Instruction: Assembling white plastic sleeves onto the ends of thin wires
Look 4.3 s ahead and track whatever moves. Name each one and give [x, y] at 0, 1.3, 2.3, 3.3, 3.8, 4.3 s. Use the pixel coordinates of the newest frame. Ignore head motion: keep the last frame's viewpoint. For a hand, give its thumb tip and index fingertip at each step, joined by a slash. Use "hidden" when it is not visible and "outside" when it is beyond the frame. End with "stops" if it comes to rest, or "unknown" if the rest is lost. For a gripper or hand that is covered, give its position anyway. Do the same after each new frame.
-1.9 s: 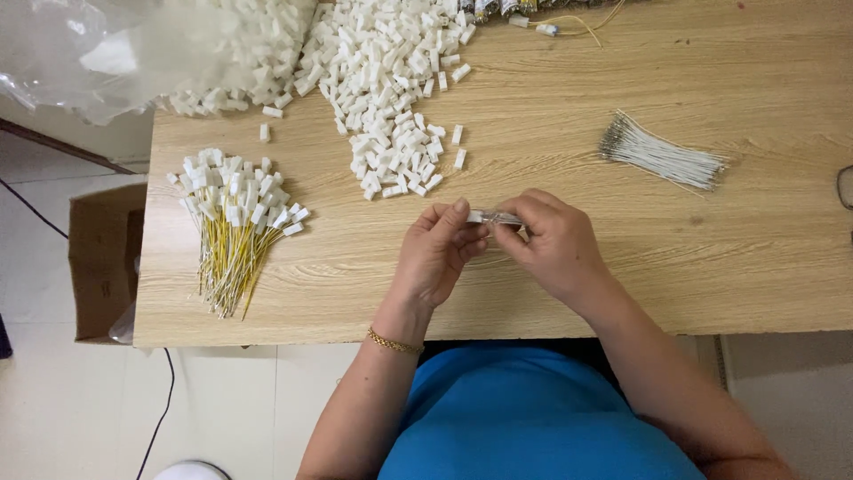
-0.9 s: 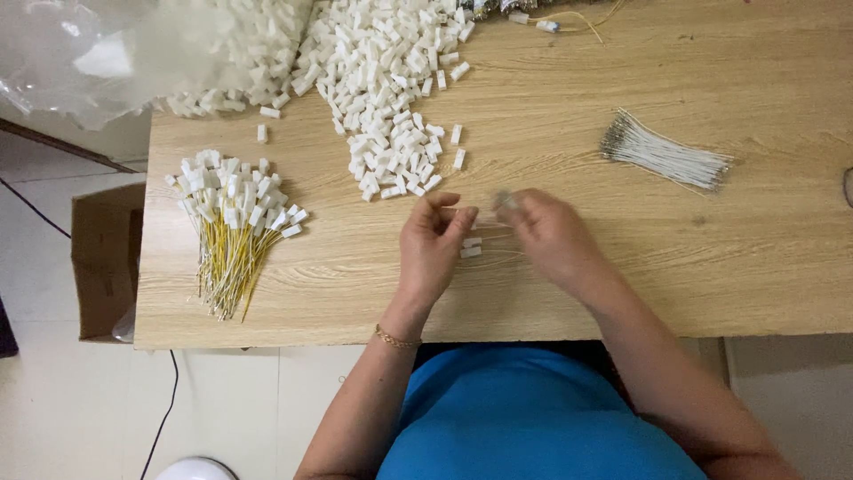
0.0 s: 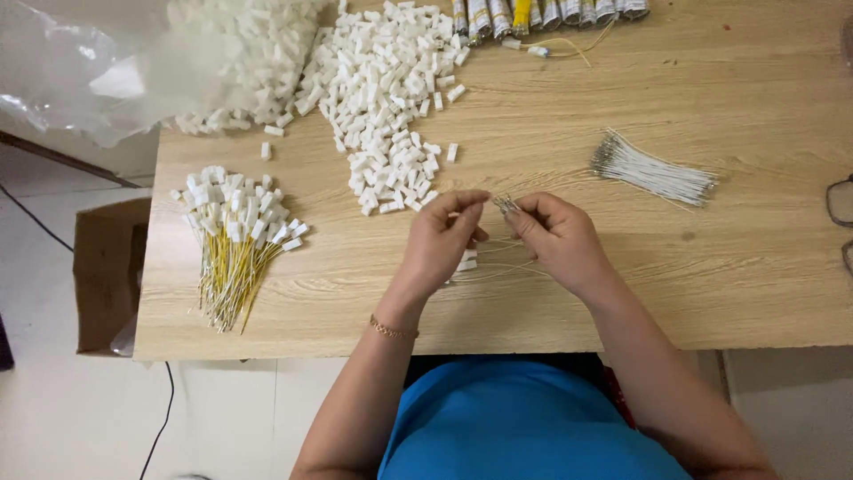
small bunch of thin white wires: [509, 207] [520, 224] [505, 223] [557, 185] [542, 188] [526, 204]
white plastic sleeve: hidden [467, 217] [479, 221] [491, 214] stops
left hand: [478, 207]/[485, 195] [462, 214]/[469, 200] [468, 213]/[469, 220] [481, 218]/[466, 203] [463, 157]/[463, 145] [473, 207]/[476, 185]
right hand: [511, 213]/[510, 216] [499, 231]/[506, 230] [488, 227]/[499, 227] [540, 185]/[527, 189] [530, 196]/[531, 198] [496, 202]/[501, 204]

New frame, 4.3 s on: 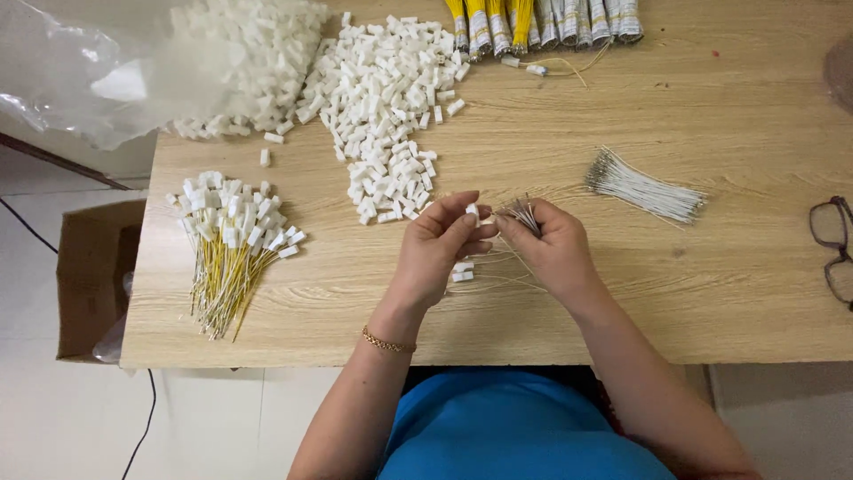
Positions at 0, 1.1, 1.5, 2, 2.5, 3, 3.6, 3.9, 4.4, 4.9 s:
small bunch of thin white wires: [525, 216] [501, 234] [502, 228] [493, 237] [496, 239] [529, 221] [516, 225] [519, 232] stops
white plastic sleeve: [472, 213] [475, 227] [468, 225] [468, 227] [457, 229] [447, 232] stops
white plastic sleeve: hidden hidden hidden hidden hidden hidden [484, 222] [477, 225] [465, 231] [469, 223]
left hand: [472, 218]/[475, 196] [463, 218]/[461, 213] [454, 213]/[453, 211] [467, 220]/[462, 219] [484, 230]/[463, 214] [428, 214]/[427, 214] [480, 231]/[480, 219] [476, 232]/[481, 223] [456, 218]/[457, 209] [459, 222]/[465, 207]
right hand: [496, 214]/[501, 216] [486, 238]/[497, 239] [493, 227]/[495, 232] [492, 239]/[498, 236] [497, 246]/[493, 236] [523, 219]/[517, 211] [503, 226]/[497, 230] [495, 242]/[496, 235] [495, 237]/[496, 239] [495, 238]/[506, 236]

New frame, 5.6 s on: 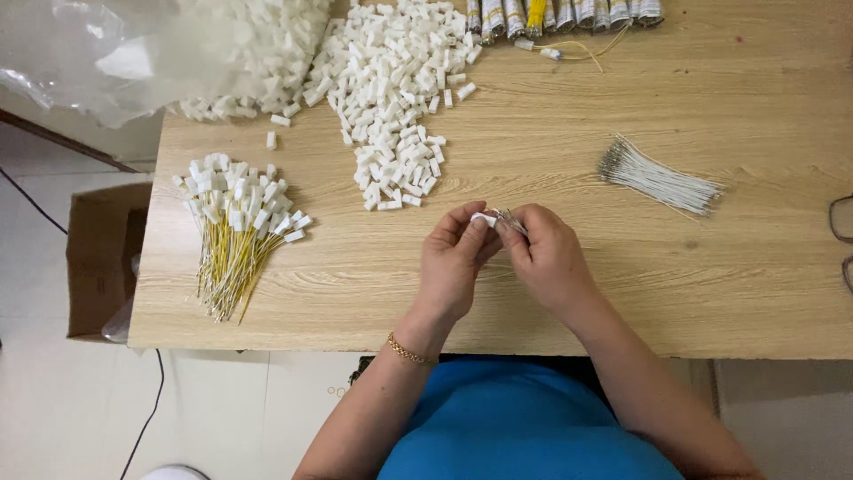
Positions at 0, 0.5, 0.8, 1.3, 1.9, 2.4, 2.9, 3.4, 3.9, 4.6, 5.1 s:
small bunch of thin white wires: [512, 223] [509, 218] [526, 208] [515, 226] [525, 223] [532, 226] [524, 227] [522, 230] [519, 223] [504, 231] [532, 214]
white plastic sleeve: hidden hidden hidden hidden [495, 217] [483, 216] [482, 220] [477, 225] [479, 225] [487, 228] [473, 235]
left hand: [480, 220]/[482, 205] [418, 211]/[413, 194] [389, 216]/[391, 210] [469, 222]/[472, 203] [489, 223]/[495, 218] [475, 224]/[477, 208] [471, 221]/[474, 206] [475, 226]/[474, 207] [478, 226]/[478, 211] [480, 226]/[482, 223] [416, 204]/[411, 197]
right hand: [502, 222]/[507, 227] [504, 221]/[501, 223] [515, 209]/[506, 213] [500, 228]/[503, 236] [503, 227]/[509, 221] [508, 219]/[505, 220] [509, 232]/[512, 240] [507, 233]/[508, 241] [507, 227]/[508, 231] [502, 238]/[500, 229] [520, 209]/[511, 210]

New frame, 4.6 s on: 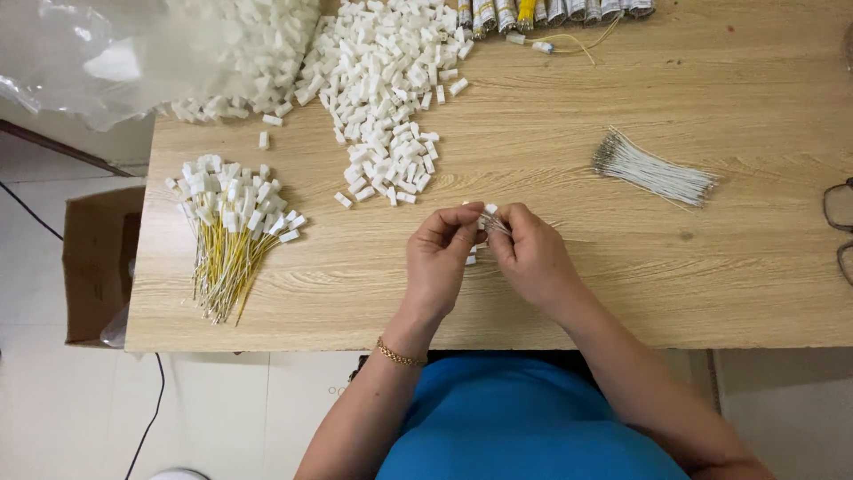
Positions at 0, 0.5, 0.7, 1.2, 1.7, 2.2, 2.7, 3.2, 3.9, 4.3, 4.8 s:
small bunch of thin white wires: [498, 225] [525, 207] [539, 195] [512, 213] [514, 213] [513, 224] [516, 213] [515, 226] [505, 230] [500, 224] [497, 226]
white plastic sleeve: hidden hidden hidden hidden hidden [483, 227] [481, 228] [463, 222] [469, 225] stops
left hand: [474, 221]/[477, 217] [411, 200]/[406, 194] [410, 205]/[408, 202] [454, 234]/[440, 211] [434, 232]/[441, 213] [478, 224]/[481, 211] [472, 217]/[479, 220] [451, 209]/[460, 203] [455, 215]/[460, 211] [455, 216]/[460, 212] [459, 213]/[452, 200]
right hand: [497, 233]/[495, 224] [513, 203]/[504, 204] [523, 199]/[512, 190] [504, 217]/[502, 221] [501, 220]/[502, 223] [498, 230]/[498, 227] [499, 213]/[500, 218] [495, 231]/[499, 227] [485, 234]/[490, 227] stops

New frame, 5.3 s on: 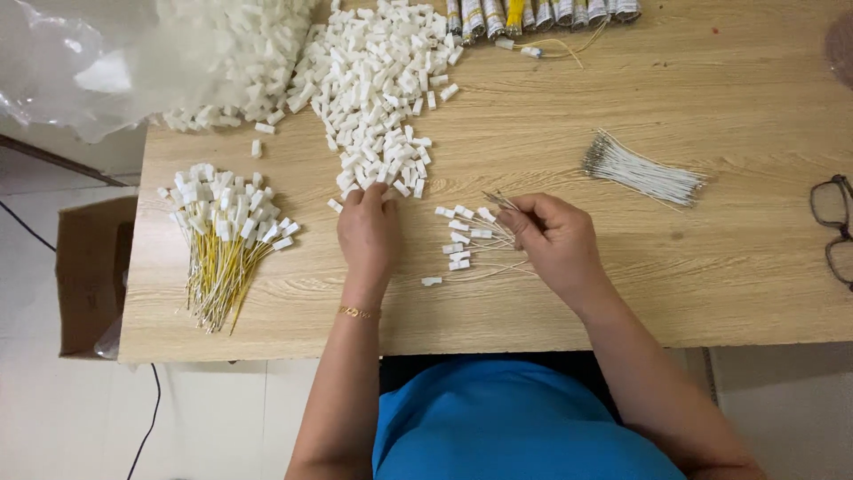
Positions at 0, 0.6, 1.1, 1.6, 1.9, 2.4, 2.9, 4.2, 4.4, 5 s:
small bunch of thin white wires: [505, 204] [490, 222] [506, 218] [515, 228] [512, 230] [498, 231] [494, 227] [486, 225] [492, 230] [510, 227]
white plastic sleeve: hidden [480, 215] [482, 220] [460, 217] [463, 220] [466, 227] [472, 228] [469, 205] stops
left hand: [390, 203]/[383, 191] [469, 221]/[471, 211] [470, 222]/[477, 214] [451, 217]/[456, 203] [450, 216]/[458, 205] [452, 217]/[455, 220] [461, 213]/[460, 222] [441, 229]/[445, 211] [472, 227]/[477, 219] [462, 223]/[474, 209]
right hand: [503, 213]/[503, 212] [489, 226]/[487, 225] [487, 226]/[488, 220] [490, 234]/[497, 229] [489, 235]/[495, 232] [485, 236]/[486, 230] [485, 231]/[489, 232] [487, 228]/[487, 230] [490, 232]/[486, 233] [490, 228]/[490, 222]

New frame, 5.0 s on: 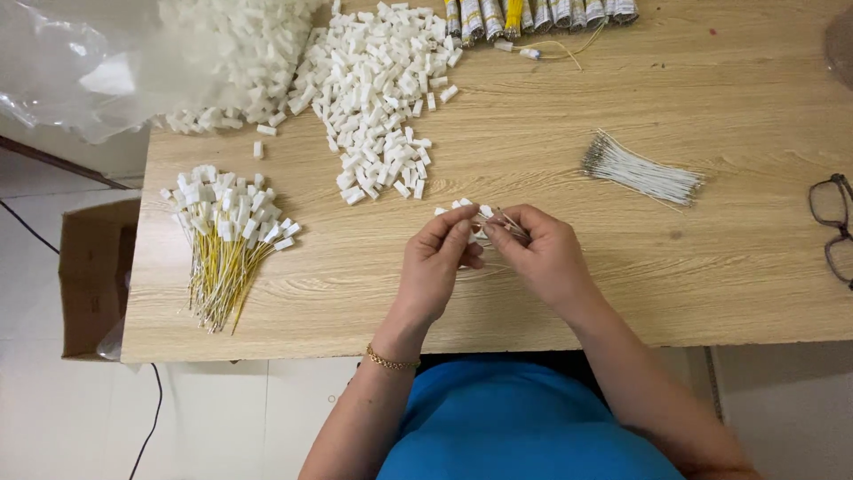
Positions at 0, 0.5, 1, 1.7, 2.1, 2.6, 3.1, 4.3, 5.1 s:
small bunch of thin white wires: [510, 227] [509, 231] [500, 236] [490, 235] [489, 232] [497, 218] [485, 226] [507, 233] [492, 226]
white plastic sleeve: [475, 221] [457, 221] [462, 230] [466, 234] [470, 232] [457, 231] hidden hidden hidden
left hand: [463, 224]/[474, 210] [444, 217]/[451, 209] [444, 216]/[459, 223] [453, 214]/[459, 235] [460, 214]/[459, 227] [426, 194]/[412, 187] [458, 228]/[457, 216] [465, 230]/[458, 209] [470, 229]/[464, 217]

